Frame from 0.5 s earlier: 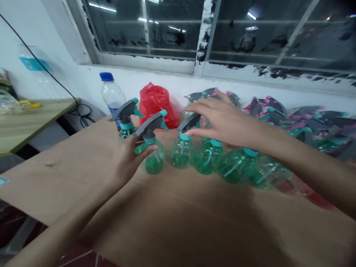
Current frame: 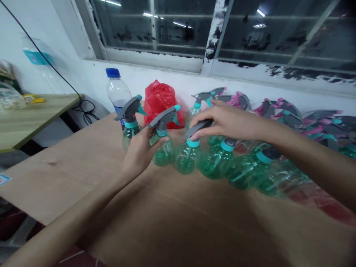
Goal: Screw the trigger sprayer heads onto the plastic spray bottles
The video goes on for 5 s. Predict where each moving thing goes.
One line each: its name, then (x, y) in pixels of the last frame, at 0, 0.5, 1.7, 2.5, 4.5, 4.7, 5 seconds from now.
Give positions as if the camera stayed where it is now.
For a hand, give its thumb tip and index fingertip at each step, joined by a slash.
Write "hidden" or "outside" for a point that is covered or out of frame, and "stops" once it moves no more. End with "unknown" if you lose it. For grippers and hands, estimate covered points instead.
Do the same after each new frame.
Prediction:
green spray bottle with grey trigger head: (161, 141) (165, 134) stops
green spray bottle with grey trigger head: (189, 149) (187, 176) (283, 232) (272, 206) hidden (278, 213) (281, 213)
right hand: (190, 140)/(193, 138) (189, 169)/(190, 167) outside/(283, 222) (295, 238)/(279, 209) stops

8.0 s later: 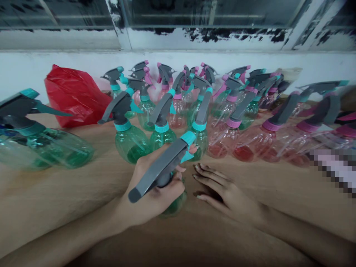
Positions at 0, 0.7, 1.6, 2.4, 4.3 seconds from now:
left hand: (179, 173)/(184, 167) (178, 175)/(193, 160) (178, 170)/(184, 164) (178, 172)/(187, 162) (184, 165)/(182, 152)

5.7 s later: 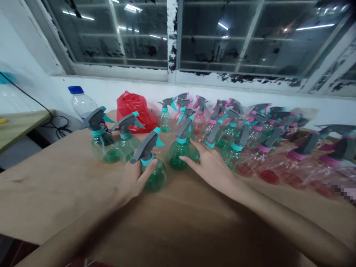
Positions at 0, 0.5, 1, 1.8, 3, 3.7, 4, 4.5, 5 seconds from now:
green spray bottle with grey trigger head: (151, 165) (154, 152) (156, 147) (156, 141) stops
green spray bottle with grey trigger head: (181, 147) (180, 148) (180, 150) (180, 171) (228, 184) (227, 179) stops
left hand: (154, 159)/(158, 156) (160, 147)/(156, 147) (159, 141)/(157, 140) (160, 172)/(156, 149) (233, 174)/(245, 164) (233, 175)/(246, 166) (234, 174)/(245, 168) (234, 173)/(238, 168) (233, 175)/(238, 173)
right hand: (184, 157)/(191, 139) (175, 151)/(184, 138) (175, 152)/(183, 140) (174, 178)/(187, 165) (245, 207)/(235, 189) (245, 204)/(234, 191) stops

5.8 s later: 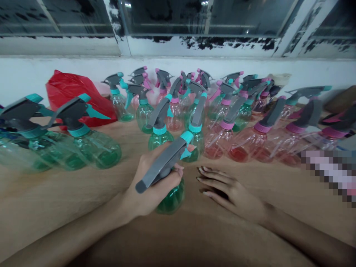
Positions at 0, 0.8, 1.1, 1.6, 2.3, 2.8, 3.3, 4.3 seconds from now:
left hand: (179, 170)/(192, 154) (177, 170)/(188, 165) (176, 172)/(187, 164) (174, 170)/(178, 171) (176, 171)/(191, 160) (175, 168)/(184, 165) (175, 171)/(186, 150) (175, 172)/(186, 153)

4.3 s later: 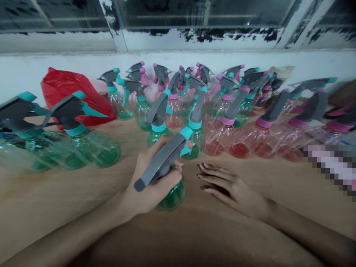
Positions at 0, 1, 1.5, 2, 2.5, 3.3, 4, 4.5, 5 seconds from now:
green spray bottle with grey trigger head: (167, 174) (166, 174) (166, 174) (166, 174) (166, 174) (168, 175) (165, 186) (111, 184) (117, 154)
left hand: (174, 170)/(186, 150) (175, 166)/(185, 151) (175, 168)/(185, 160) (176, 168)/(183, 161) (176, 167)/(187, 158) (179, 164)/(184, 146) (171, 186)/(171, 182) (112, 183)/(116, 170) (117, 147)/(121, 145)
right hand: (209, 192)/(198, 181) (209, 192)/(199, 180) (209, 192)/(199, 181) (209, 192)/(198, 181) (209, 192)/(198, 181) (209, 192)/(198, 181) (205, 192)/(195, 180) (173, 160)/(171, 147) (147, 150)/(168, 123)

